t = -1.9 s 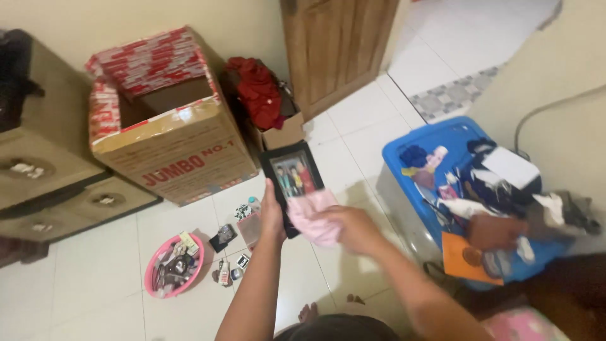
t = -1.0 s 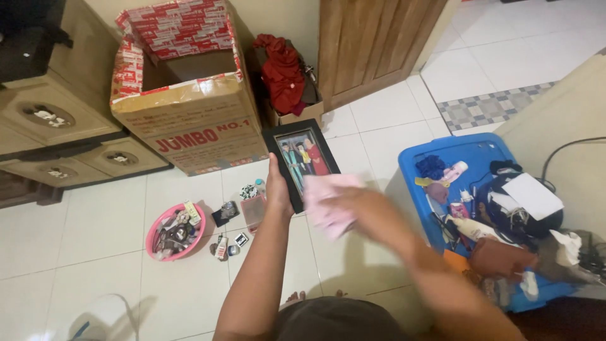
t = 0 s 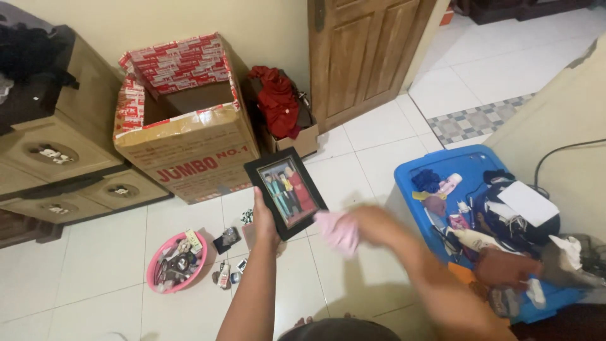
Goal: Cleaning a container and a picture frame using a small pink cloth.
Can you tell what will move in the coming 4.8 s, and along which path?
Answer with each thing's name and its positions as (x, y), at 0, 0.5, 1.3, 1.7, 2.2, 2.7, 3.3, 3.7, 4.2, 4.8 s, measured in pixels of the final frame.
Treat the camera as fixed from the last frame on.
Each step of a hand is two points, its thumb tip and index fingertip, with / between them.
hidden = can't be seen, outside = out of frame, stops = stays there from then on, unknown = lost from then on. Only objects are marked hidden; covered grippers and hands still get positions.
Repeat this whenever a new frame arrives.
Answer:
black picture frame with family photo: (287, 192) (288, 203) (310, 195) (343, 179) (336, 189) (318, 198) (311, 178) (328, 175) (309, 172) (309, 172)
small pink cloth: (337, 230) (327, 241) (365, 185) (380, 188) (380, 201) (332, 172) (312, 214) (308, 202) (331, 207) (374, 165)
left hand: (254, 189)/(271, 181) (255, 199)/(279, 193) (303, 190)/(296, 181) (348, 213)/(349, 184) (289, 192)/(310, 184) (285, 184)/(306, 170) (267, 181)/(282, 164) (272, 179)/(286, 161) (265, 177)/(274, 158) (266, 179)/(277, 160)
right hand: (351, 229)/(343, 225) (338, 248)/(332, 239) (365, 196)/(359, 180) (360, 192)/(361, 175) (374, 190)/(365, 179) (350, 181)/(343, 168) (330, 231)/(311, 224) (328, 217)/(316, 204) (337, 228)/(327, 225) (373, 184)/(368, 167)

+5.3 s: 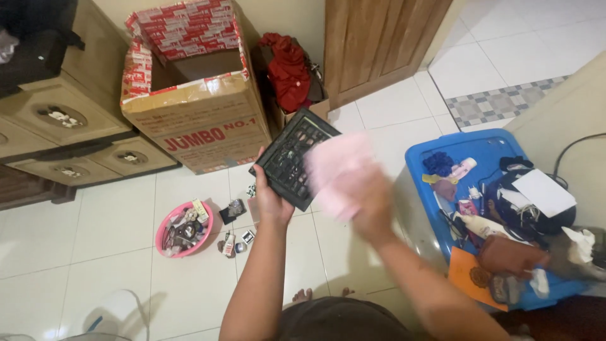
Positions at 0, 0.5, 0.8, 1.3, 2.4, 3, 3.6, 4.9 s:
black picture frame with family photo: (296, 158) (311, 154) (311, 183) (312, 168) (321, 190) (319, 202) (327, 204) (328, 151)
small pink cloth: (338, 173) (319, 190) (339, 145) (321, 173) (362, 160) (348, 170) (369, 167) (326, 187)
left hand: (254, 164)/(265, 145) (261, 163)/(274, 145) (273, 170)/(294, 155) (279, 171)/(299, 165) (315, 183)/(316, 168) (318, 185)/(320, 173) (315, 187)/(318, 175) (295, 164)/(308, 158)
right hand: (344, 194)/(338, 183) (332, 211)/(317, 206) (349, 170)/(338, 151) (324, 197)/(313, 181) (368, 182)/(366, 160) (354, 189)/(343, 174) (373, 185)/(370, 166) (328, 218)/(317, 204)

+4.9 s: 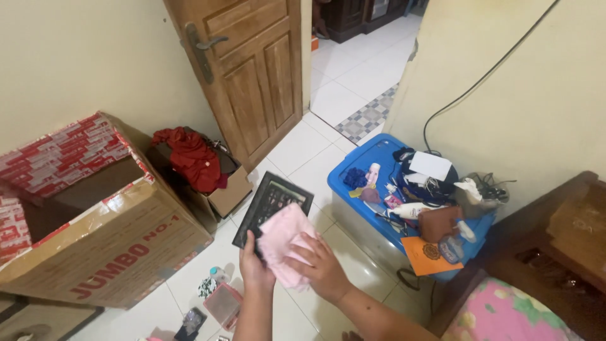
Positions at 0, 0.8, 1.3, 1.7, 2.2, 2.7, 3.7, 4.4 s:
black picture frame with family photo: (275, 210) (271, 219) (272, 222) (283, 232) (273, 220) (262, 221) (251, 207) (243, 209)
small pink cloth: (287, 243) (332, 197) (324, 191) (345, 188) (339, 191) (339, 189) (320, 226) (318, 231)
left hand: (250, 236)/(260, 224) (245, 230)/(250, 220) (246, 234)/(251, 225) (251, 245)/(258, 236) (242, 237)/(252, 226) (231, 241)/(245, 227) (244, 232)/(243, 216) (233, 234)/(236, 218)
right hand: (301, 271)/(286, 262) (342, 219)/(338, 201) (338, 216)/(332, 194) (352, 199)/(350, 190) (344, 205)/(343, 194) (348, 204)/(350, 195) (327, 224)/(322, 204) (326, 233)/(325, 208)

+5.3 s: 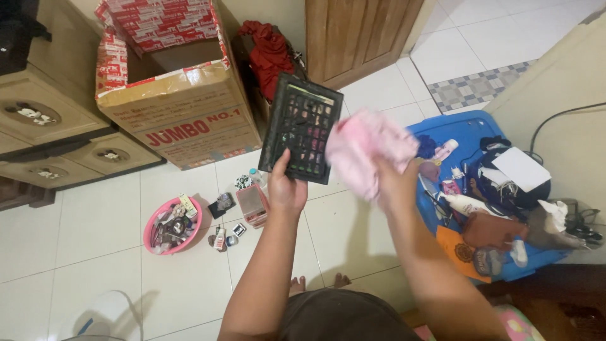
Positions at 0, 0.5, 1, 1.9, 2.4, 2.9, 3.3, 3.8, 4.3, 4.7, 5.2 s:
black picture frame with family photo: (301, 128) (309, 133) (316, 145) (317, 162) (397, 193) (439, 230) (456, 265) (528, 287) (580, 307) outside outside
small pink cloth: (368, 152) (401, 107) (415, 112) (344, 163) (419, 266) (419, 310) (427, 335) (441, 338) stops
left hand: (286, 150)/(288, 135) (289, 154)/(295, 140) (294, 164)/(302, 152) (314, 183)/(311, 166) (372, 204)/(373, 191) (409, 231)/(416, 224) (422, 257)/(429, 256) (479, 292)/(504, 278) (526, 319)/(570, 303) (598, 295)/(587, 284) (600, 296)/(581, 280)
right hand: (375, 153)/(389, 130) (405, 117)/(428, 104) (413, 123)/(440, 113) (354, 170)/(363, 150) (433, 263)/(449, 252) (443, 316)/(446, 323) outside (507, 315)/(502, 307) outside/(557, 332) outside outside

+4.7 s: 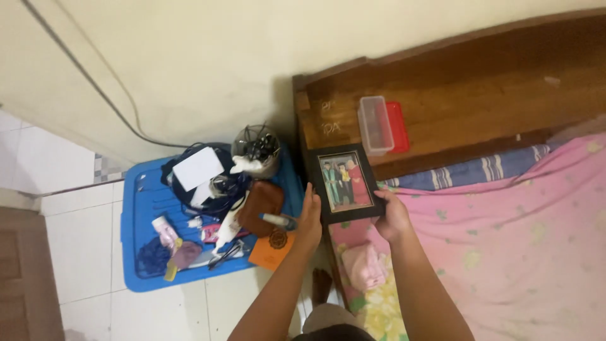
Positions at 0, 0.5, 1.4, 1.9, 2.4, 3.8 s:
black picture frame with family photo: (345, 183) (345, 162) (363, 170) hidden hidden hidden
left hand: (315, 198)/(310, 185) (321, 175)/(311, 169) (199, 294)/(190, 264) outside outside outside
right hand: (378, 193)/(371, 185) (369, 175)/(363, 172) (310, 190)/(315, 168) outside outside outside

